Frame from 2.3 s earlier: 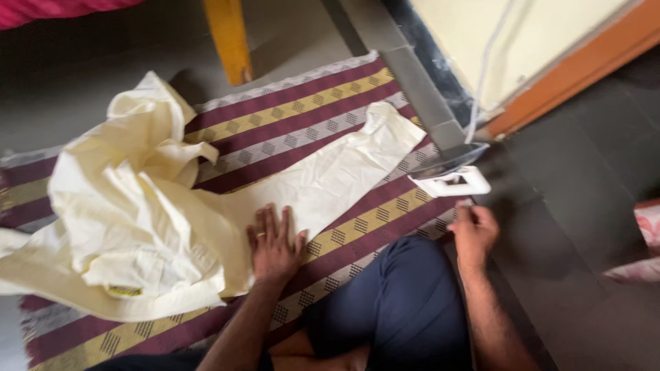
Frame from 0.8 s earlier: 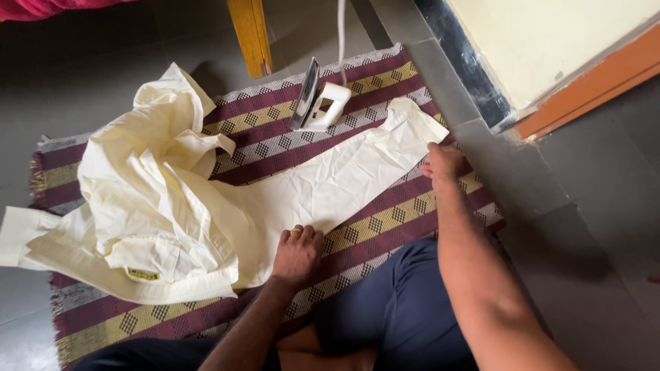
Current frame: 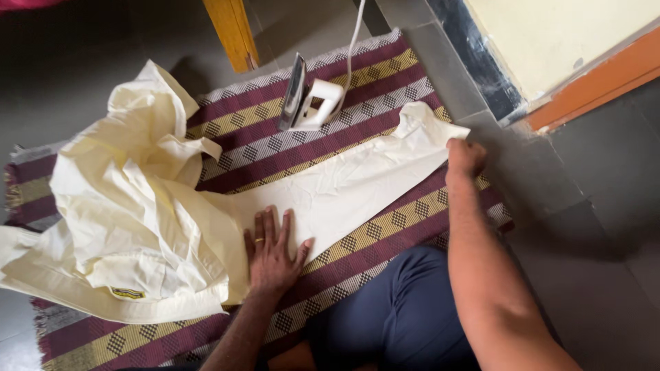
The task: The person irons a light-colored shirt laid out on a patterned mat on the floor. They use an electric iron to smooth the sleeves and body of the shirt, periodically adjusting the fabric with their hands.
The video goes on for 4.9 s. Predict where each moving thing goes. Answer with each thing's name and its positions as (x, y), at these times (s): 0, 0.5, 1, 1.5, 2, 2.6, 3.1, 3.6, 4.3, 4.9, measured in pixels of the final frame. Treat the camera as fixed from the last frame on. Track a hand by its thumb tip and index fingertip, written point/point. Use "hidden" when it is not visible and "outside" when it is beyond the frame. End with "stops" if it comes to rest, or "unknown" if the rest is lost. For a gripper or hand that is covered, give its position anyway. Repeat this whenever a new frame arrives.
cream long-sleeved shirt: (186, 216) (184, 216) (192, 208) (195, 211) (193, 213) (198, 212) (184, 213) (180, 226) (175, 232) (171, 234)
left hand: (312, 240)/(287, 206) (364, 206)/(357, 190) (404, 170)/(403, 153) (413, 169)/(407, 140) (417, 174)/(409, 144) (412, 178)/(396, 146) (305, 226)/(284, 194) (324, 287)/(312, 252) (305, 283)/(311, 261) (271, 264)/(263, 261)
right hand: (451, 142)/(455, 142) (429, 121)/(434, 106) (432, 117)/(432, 104) (435, 112)/(434, 115) (431, 116)/(436, 113) (409, 152)/(417, 125) (376, 170)/(381, 140) (399, 178)/(407, 148) (340, 260)/(326, 232) (327, 260)/(316, 258)

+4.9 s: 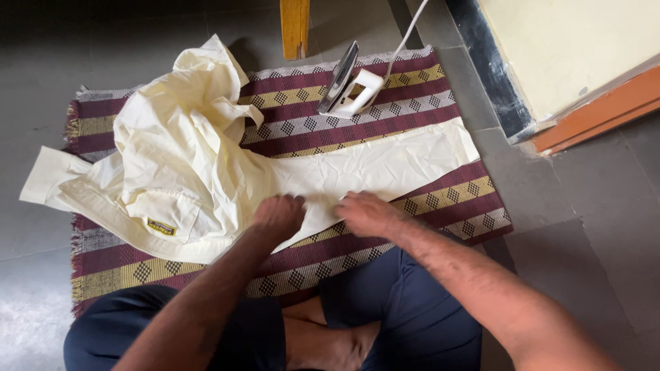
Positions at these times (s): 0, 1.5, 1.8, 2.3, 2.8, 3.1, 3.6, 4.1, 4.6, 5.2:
white electric iron: (352, 88) (352, 88) (352, 88) (328, 88) (360, 189) (350, 181) (306, 202) (288, 218) (288, 215) (290, 190)
cream long-sleeved shirt: (222, 170) (220, 160) (220, 161) (215, 161) (216, 162) (218, 164) (219, 167) (203, 164) stops
left hand: (304, 212)/(295, 211) (372, 199)/(350, 164) (341, 208)/(315, 172) (335, 215)/(307, 178) (320, 205)/(303, 176) (316, 206)/(300, 179) (279, 201)/(277, 181) (262, 161)/(264, 150) (272, 158)/(270, 149) (268, 151)/(268, 145)
right hand: (352, 219)/(342, 216) (414, 144)/(428, 123) (416, 144)/(431, 124) (336, 80)/(336, 76) (349, 163)/(360, 172) (337, 149)/(348, 161) (289, 169)/(299, 181) (273, 185)/(282, 201) (275, 185)/(282, 200) (276, 157)/(285, 169)

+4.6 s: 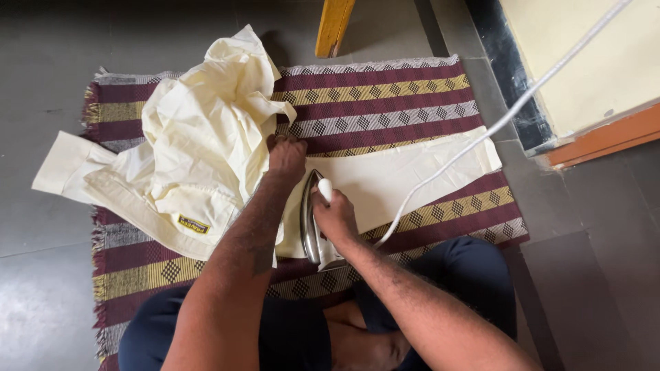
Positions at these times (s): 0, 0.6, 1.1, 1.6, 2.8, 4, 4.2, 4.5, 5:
white electric iron: (321, 222) (321, 194) (323, 178) (319, 211) (343, 239) (367, 185) (365, 168) (364, 162) (401, 208)
cream long-sleeved shirt: (235, 163) (231, 160) (232, 163) (229, 177) (238, 171) (237, 167) (235, 166) (235, 165) (241, 167)
left hand: (300, 161)/(299, 152) (296, 154)/(296, 147) (318, 97)/(311, 95) (313, 168)/(308, 165) (324, 200)/(322, 182) (335, 242)/(323, 192) stops
right hand: (313, 191)/(317, 206) (313, 162)/(319, 174) (311, 138)/(318, 157) (317, 163)/(315, 187) (335, 207)/(336, 210) (357, 147)/(363, 166) (356, 134)/(366, 149) (357, 138)/(365, 116) (392, 189)/(400, 165)

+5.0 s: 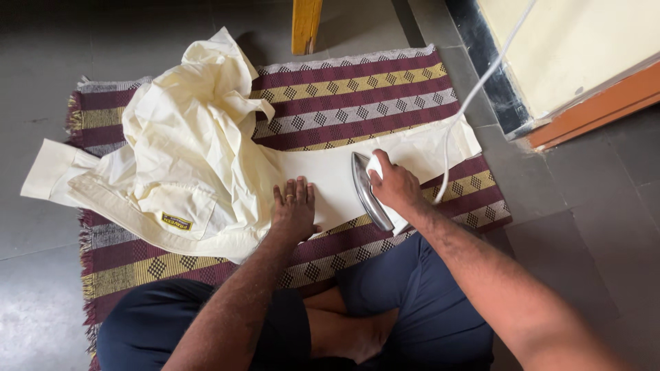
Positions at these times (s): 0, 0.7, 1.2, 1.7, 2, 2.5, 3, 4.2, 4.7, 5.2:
white electric iron: (379, 193) (400, 173) (397, 153) (413, 174) (414, 163) (410, 131) (418, 136) (429, 124) (439, 140) (442, 144)
cream long-sleeved shirt: (225, 163) (228, 162) (231, 153) (229, 160) (230, 158) (227, 152) (230, 151) (227, 150) (227, 152) (233, 153)
left hand: (321, 230)/(308, 182) (354, 190)/(332, 154) (353, 183)/(333, 147) (347, 190)/(327, 159) (357, 183)/(334, 154) (392, 168)/(374, 140) (394, 170)/(375, 140) (409, 170)/(389, 139) (412, 170)/(390, 136) (313, 178)/(286, 149)
right hand: (370, 175)/(377, 152) (393, 151)/(403, 129) (392, 134)/(402, 115) (407, 161)/(418, 138) (407, 148)/(420, 127) (404, 115)/(416, 95) (414, 121)/(425, 101) (425, 108)/(438, 88) (435, 124)/(448, 103) (437, 121)/(452, 111)

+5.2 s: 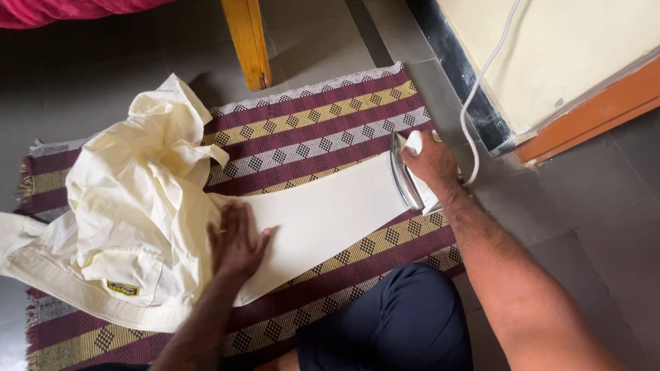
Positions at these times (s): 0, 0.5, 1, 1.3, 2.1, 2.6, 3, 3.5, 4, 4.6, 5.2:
white electric iron: (415, 173) (410, 171) (391, 172) (381, 168) (351, 170) (328, 178) (313, 182) (290, 187) (274, 190) (318, 181) (391, 163)
cream long-sleeved shirt: (180, 214) (178, 212) (180, 212) (178, 211) (175, 212) (173, 216) (172, 218) (171, 219) (171, 219) (167, 216) (167, 213)
left hand: (273, 228)/(243, 199) (268, 232)/(237, 204) (268, 232)/(237, 204) (269, 232)/(237, 205) (268, 232)/(236, 206) (266, 232)/(234, 207) (266, 233)/(233, 207) (266, 234)/(229, 208) (266, 234)/(228, 209) (297, 224)/(264, 195) (299, 224)/(268, 194)
right hand: (405, 150)/(421, 136) (398, 149)/(415, 142) (378, 167)/(395, 150) (370, 169)/(382, 146) (343, 176)/(352, 154) (321, 184)/(328, 162) (306, 189)/(313, 166) (282, 193)/(289, 169) (261, 195)/(269, 171) (306, 191)/(312, 176) (376, 150)/(396, 145)

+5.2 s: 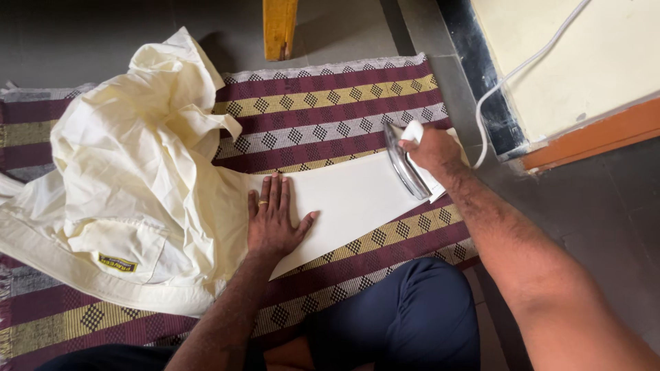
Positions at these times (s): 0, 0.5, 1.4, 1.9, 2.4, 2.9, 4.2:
white electric iron: (414, 161) (433, 173) (403, 201) (378, 217) (340, 239) (277, 270) (255, 279)
cream long-sleeved shirt: (175, 185) (180, 188) (183, 186) (186, 188) (182, 198) (162, 210) (154, 213)
left hand: (314, 213)/(284, 178) (315, 214)/(283, 178) (285, 209)/(250, 181) (276, 208)/(242, 182) (273, 212)/(257, 194) (255, 186)/(246, 172) (224, 169)/(225, 163)
right hand: (401, 145)/(420, 143) (426, 153)/(442, 153) (395, 177)/(404, 184) (367, 195)/(378, 197) (322, 214)/(336, 217) (252, 246)/(278, 231) (235, 253)/(248, 264)

